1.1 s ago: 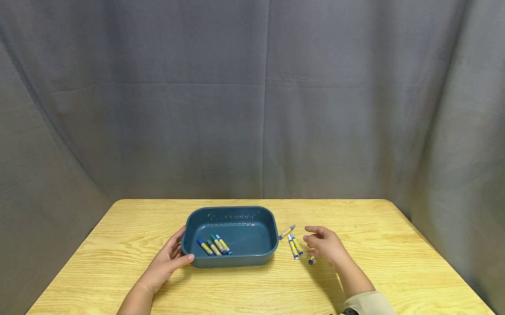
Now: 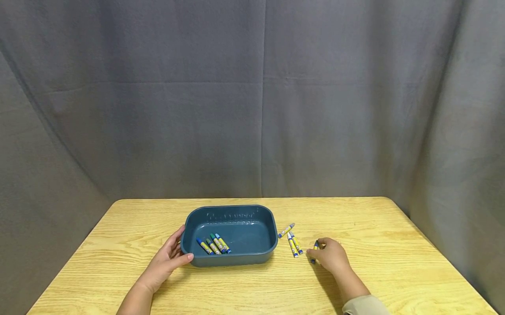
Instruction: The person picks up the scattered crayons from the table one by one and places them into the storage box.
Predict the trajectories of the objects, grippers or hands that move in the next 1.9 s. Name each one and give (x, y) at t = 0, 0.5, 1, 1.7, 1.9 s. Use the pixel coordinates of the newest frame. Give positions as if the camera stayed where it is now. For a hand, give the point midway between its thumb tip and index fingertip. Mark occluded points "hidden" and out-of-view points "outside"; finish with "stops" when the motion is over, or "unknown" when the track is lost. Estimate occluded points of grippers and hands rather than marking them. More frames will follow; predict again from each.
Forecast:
dark blue crayon with yellow wrapper: (315, 251) (317, 250) (307, 227) (272, 209) (263, 210)
right hand: (312, 241) (314, 241) (305, 219) (272, 202) (264, 204)

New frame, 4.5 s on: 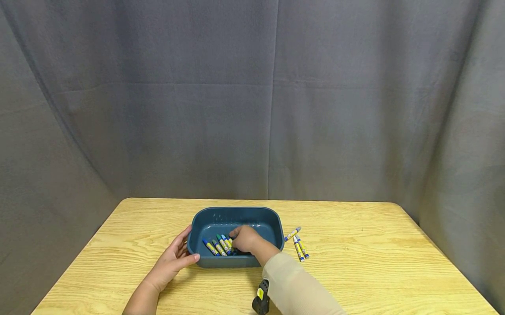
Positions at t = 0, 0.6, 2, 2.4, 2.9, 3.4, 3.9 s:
gray-blue crayon with yellow wrapper: (303, 249) (303, 249) (303, 249) (303, 249) (305, 245) (300, 230) (283, 220)
right hand: (234, 236) (241, 227) (298, 232) (299, 236) (301, 235) (296, 220) (281, 210)

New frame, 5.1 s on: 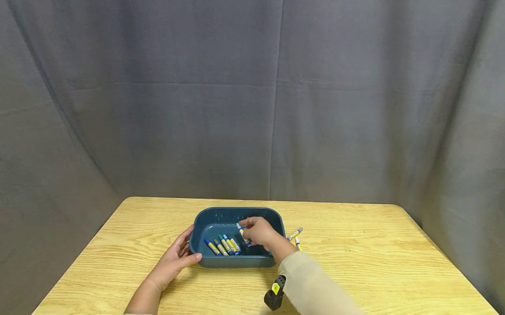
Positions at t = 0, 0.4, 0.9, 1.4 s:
right hand: (243, 226) (241, 234) (240, 238) (244, 230)

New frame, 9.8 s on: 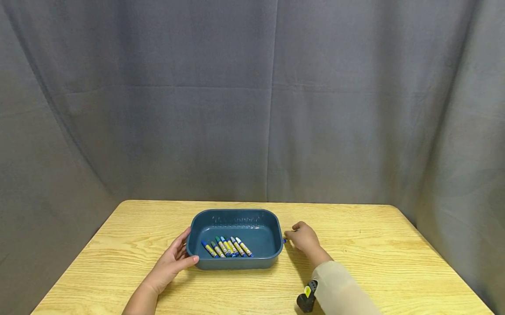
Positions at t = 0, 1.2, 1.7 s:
gray crayon with yellow wrapper: (290, 236) (289, 228) (279, 213)
right hand: (289, 227) (288, 218) (278, 207)

